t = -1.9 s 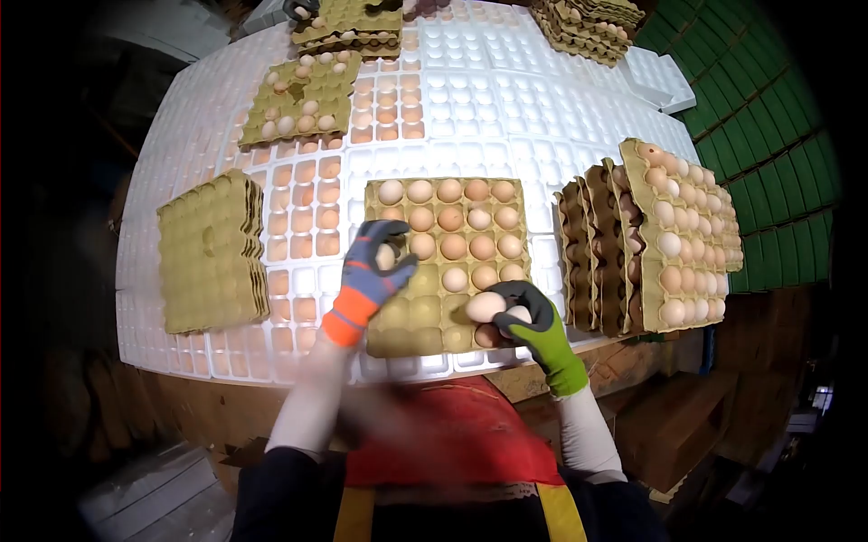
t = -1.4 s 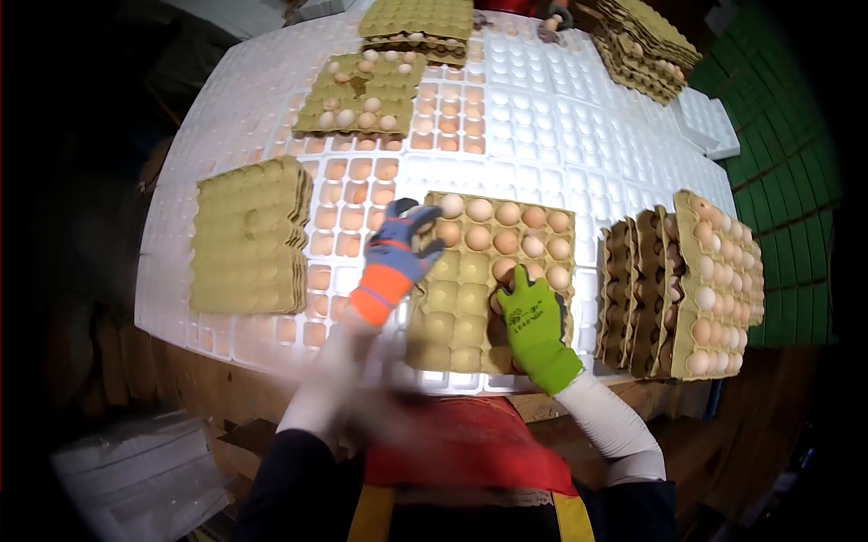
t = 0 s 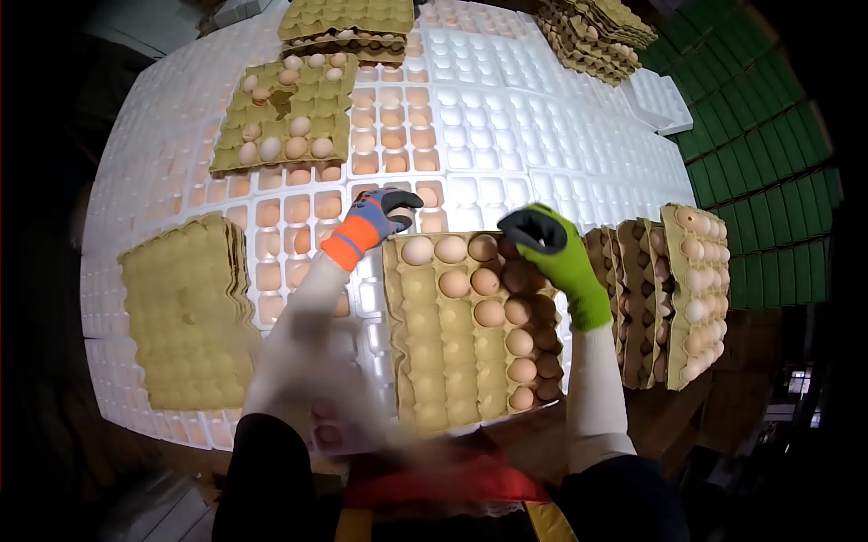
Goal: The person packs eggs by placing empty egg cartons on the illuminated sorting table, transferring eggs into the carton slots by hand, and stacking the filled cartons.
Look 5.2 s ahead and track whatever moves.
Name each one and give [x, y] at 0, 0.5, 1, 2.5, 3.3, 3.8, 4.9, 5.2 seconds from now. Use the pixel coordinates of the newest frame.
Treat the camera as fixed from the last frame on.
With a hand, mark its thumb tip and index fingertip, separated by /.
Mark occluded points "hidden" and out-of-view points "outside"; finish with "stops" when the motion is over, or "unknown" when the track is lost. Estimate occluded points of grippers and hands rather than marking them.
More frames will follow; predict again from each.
brown egg: [483, 248] [479, 254] [369, 103] hidden hidden hidden hidden hidden
handful of eggs: hidden hidden [493, 259] [542, 212] [505, 134] [509, 149] stops
handful of eggs: [434, 251] [434, 251] [434, 251] [500, 291] [458, 146] stops
handful of eggs: hidden hidden hidden hidden [516, 295] [516, 295] [528, 313] [509, 319]
handful of eggs: hidden hidden hidden [523, 277] [523, 277] [523, 277] [536, 303] [556, 245]
left hand: [407, 224]/[418, 203] [407, 213]/[410, 201] [375, 252]/[373, 227] [508, 322]/[500, 293] [464, 148]/[464, 143] [505, 196]/[518, 180] [539, 322]/[541, 296] [516, 349]/[514, 332]
right hand: [511, 232]/[504, 225] [491, 263]/[483, 234] [360, 115]/[363, 103] [549, 225]/[545, 202] [507, 137]/[505, 123] [558, 246]/[561, 221] [560, 317]/[561, 296] [569, 254]/[566, 238]

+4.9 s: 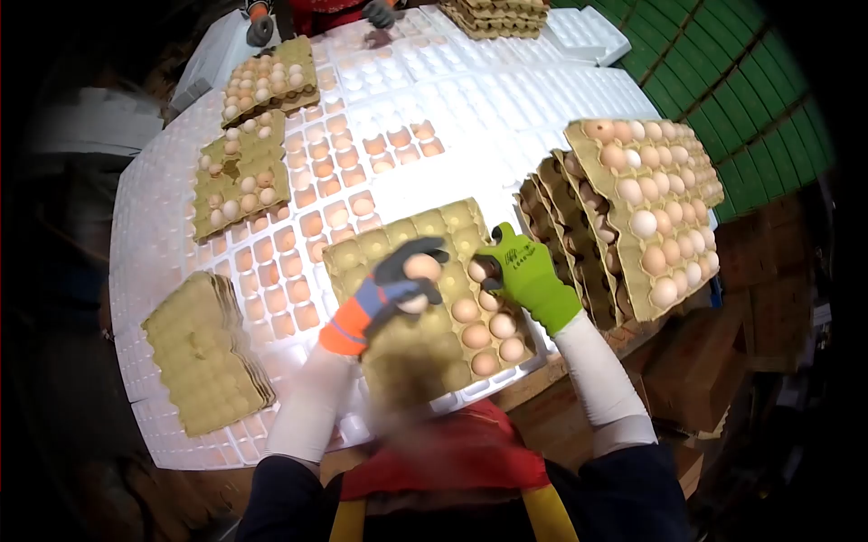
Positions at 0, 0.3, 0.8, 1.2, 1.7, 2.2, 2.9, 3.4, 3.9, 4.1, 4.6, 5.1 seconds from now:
olive cardboard egg tray: [427, 301] [427, 301] [427, 301] [427, 301] [427, 301] [427, 301] [427, 301] [427, 301] [427, 301] [427, 301] [421, 300] [192, 363]
handful of eggs: [419, 278] [443, 290] [391, 182] [401, 194] [409, 197] [409, 197] hidden hidden hidden hidden hidden hidden
handful of eggs: [483, 270] [482, 208] [443, 172] [448, 182] [448, 182] [448, 182] hidden hidden hidden hidden hidden hidden
handful of eggs: [480, 350] [480, 350] [480, 350] [480, 350] [480, 350] [477, 345] [455, 376] [295, 357] [288, 424] [306, 440] hidden hidden
handful of eggs: [507, 337] [507, 337] [507, 337] [507, 337] [492, 320] [505, 331] [513, 332] [315, 321] [339, 377] [335, 377] hidden hidden
left hand: [430, 283]/[442, 260] [461, 318]/[457, 302] [400, 196]/[388, 181] [413, 197]/[415, 187] [424, 194]/[439, 174] [470, 346]/[467, 323] [465, 390]/[457, 364] [296, 359]/[283, 352] [291, 421]/[276, 408] [313, 435]/[296, 422] [401, 400]/[355, 374] [183, 422]/[167, 407]
right hand: [491, 275]/[487, 255] [478, 212]/[478, 199] [439, 161]/[432, 155] [474, 169]/[467, 157] [495, 306]/[491, 281] [514, 337]/[504, 312] [522, 345]/[511, 340] [321, 358]/[317, 353] [322, 406]/[310, 395] [317, 418]/[299, 403] [507, 316]/[518, 288] [234, 394]/[227, 351]

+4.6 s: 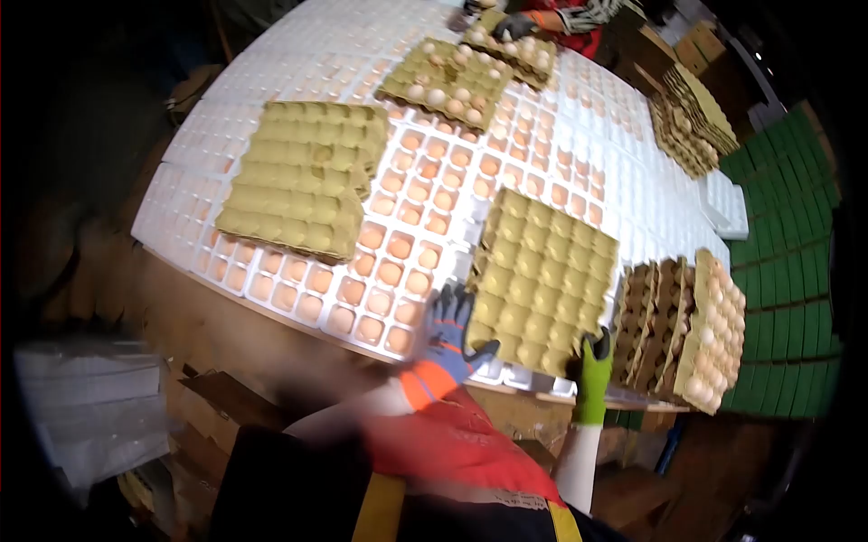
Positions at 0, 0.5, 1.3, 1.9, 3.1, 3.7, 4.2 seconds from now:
olive cardboard egg tray: [540, 282] [300, 169] [308, 168] stops
handful of eggs: hidden [477, 322] [472, 311] [468, 256] [440, 346] hidden hidden
handful of eggs: hidden [520, 334] [533, 333] [544, 282] [495, 364] stops
left hand: [486, 341]/[467, 294] [225, 210]/[223, 184] [464, 321]/[473, 292] [474, 269]/[484, 242] [437, 351]/[442, 335] [446, 330]/[456, 297] [437, 203]/[454, 186]
right hand: [586, 338]/[602, 325] [332, 224]/[365, 186] [525, 346]/[540, 320] [544, 290]/[540, 273] [500, 373]/[512, 360] [563, 367]/[581, 357] [574, 323]/[587, 317]

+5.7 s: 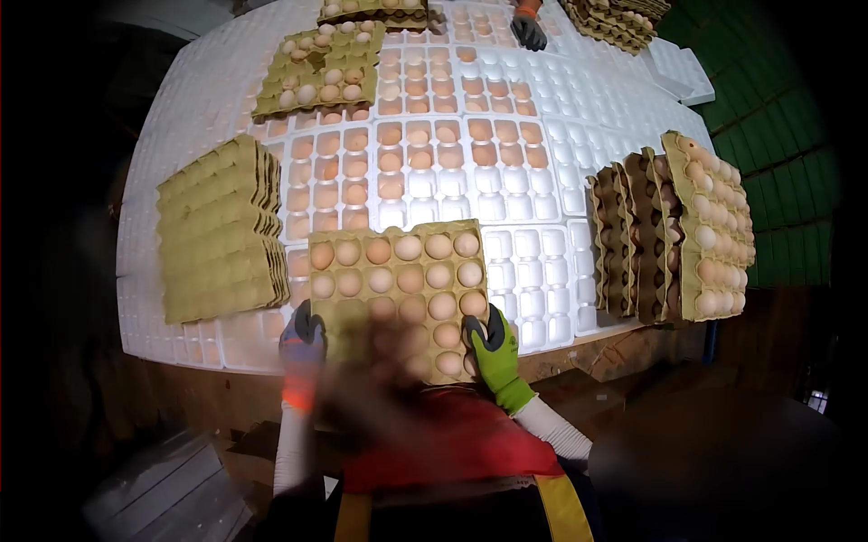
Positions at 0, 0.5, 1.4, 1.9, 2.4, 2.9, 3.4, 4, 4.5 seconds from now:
olive cardboard egg tray: [214, 230] [214, 230] [216, 233] [148, 292] [155, 299] stops
olive cardboard egg tray: [396, 301] [399, 304] [399, 304] [399, 304] [400, 304] [328, 297] [286, 302] stops
stack of empty cardboard egg trays: [221, 233] [221, 233] [224, 236] [157, 293] [163, 298] stops
pale egg: [467, 244] [465, 244] [356, 55] [353, 76] [353, 76] [353, 76] hidden hidden hidden
handful of eggs: hidden hidden hidden hidden hidden hidden [340, 357] [341, 331] [349, 288]
handful of eggs: hidden hidden hidden hidden hidden hidden [312, 344] [309, 332] [286, 307]
left hand: [316, 320]/[305, 302] [338, 297]/[334, 272] [226, 301]/[233, 294] [173, 360]/[181, 346] [257, 337]/[247, 326] [246, 328]/[242, 317] [253, 340]/[244, 322] [317, 349]/[310, 323] [296, 318]/[292, 289]
right hand: [468, 324]/[479, 310] [470, 255]/[470, 230] [355, 55]/[363, 50] [510, 253]/[517, 236] [462, 303]/[482, 279] [379, 308]/[403, 280] [358, 339]/[358, 316] [348, 347]/[338, 315] [352, 296]/[349, 276]

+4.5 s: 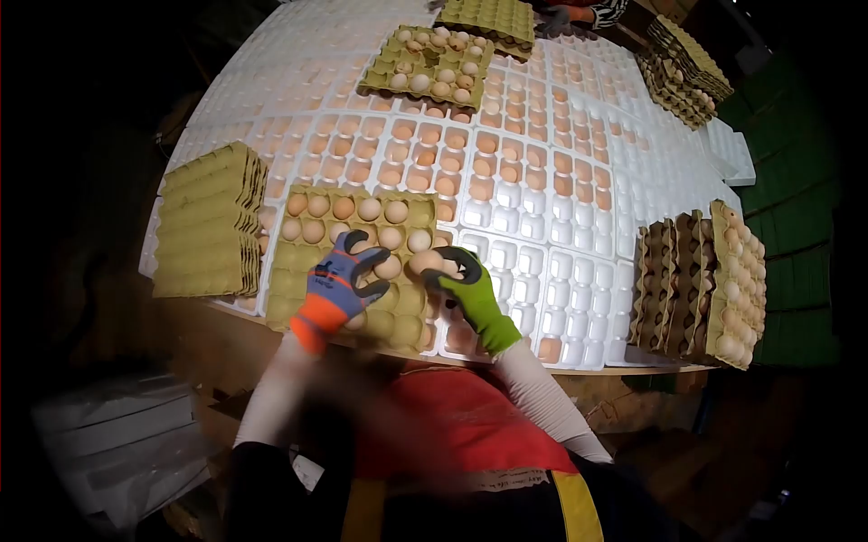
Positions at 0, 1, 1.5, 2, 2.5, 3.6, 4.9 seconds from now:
handful of eggs: [434, 264] [509, 207] hidden hidden hidden hidden hidden
handful of eggs: [369, 264] [481, 223] hidden hidden hidden hidden hidden
handful of eggs: hidden [382, 233] [370, 240] [318, 243] [295, 234] [468, 270] hidden
handful of eggs: [419, 240] [419, 240] [418, 240] [399, 210] [365, 203] [529, 254] hidden
handful of eggs: hidden hidden hidden hidden [326, 308] [326, 308] [289, 308]
handful of eggs: hidden hidden hidden hidden [356, 305] [356, 305] [358, 287]
left hand: [376, 277]/[381, 248] [500, 247]/[503, 221] [396, 247]/[386, 224] [329, 247]/[325, 221] [298, 218]/[309, 199] [473, 282]/[475, 266] [309, 315]/[298, 288]
right hand: [437, 272]/[434, 254] [516, 203]/[511, 189] [427, 245]/[432, 219] [399, 214]/[399, 196] [364, 206]/[369, 188] [534, 256]/[537, 234] [360, 308]/[362, 283]

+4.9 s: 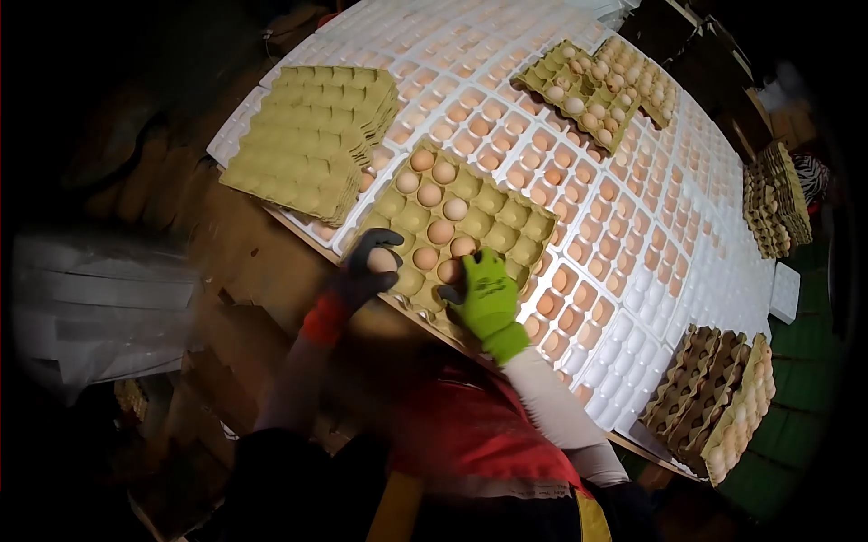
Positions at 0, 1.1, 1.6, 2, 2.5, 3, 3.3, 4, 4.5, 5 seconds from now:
handful of eggs: [382, 260] [490, 248] [619, 347] [637, 291] hidden hidden hidden hidden hidden hidden
handful of eggs: [454, 268] [589, 364] [622, 386] [625, 387] hidden hidden hidden hidden hidden hidden
pair of eggs: [437, 183] [437, 183] [437, 183] [437, 183] [437, 183] [445, 170] [462, 146] [664, 282] [687, 306] [667, 317]
pair of eggs: [415, 171] [415, 171] [415, 171] [415, 171] [415, 171] [390, 187] [407, 176] [545, 236] [657, 293] [652, 305]
left hand: [401, 277]/[404, 246] [492, 271]/[503, 236] [620, 358]/[635, 342] [644, 311]/[657, 302] [482, 221]/[496, 195] [406, 193]/[395, 171] [412, 181]/[398, 169] [548, 242]/[548, 224] [665, 312]/[672, 297] [517, 237]/[522, 216]
right hand: [444, 288]/[458, 266] [577, 373]/[590, 359] [618, 383]/[630, 371] [620, 382]/[631, 373] [532, 271]/[542, 247] [448, 181]/[461, 162] [455, 147]/[456, 137] [653, 275]/[662, 276] [680, 313]/[689, 301] [609, 326]/[613, 309]

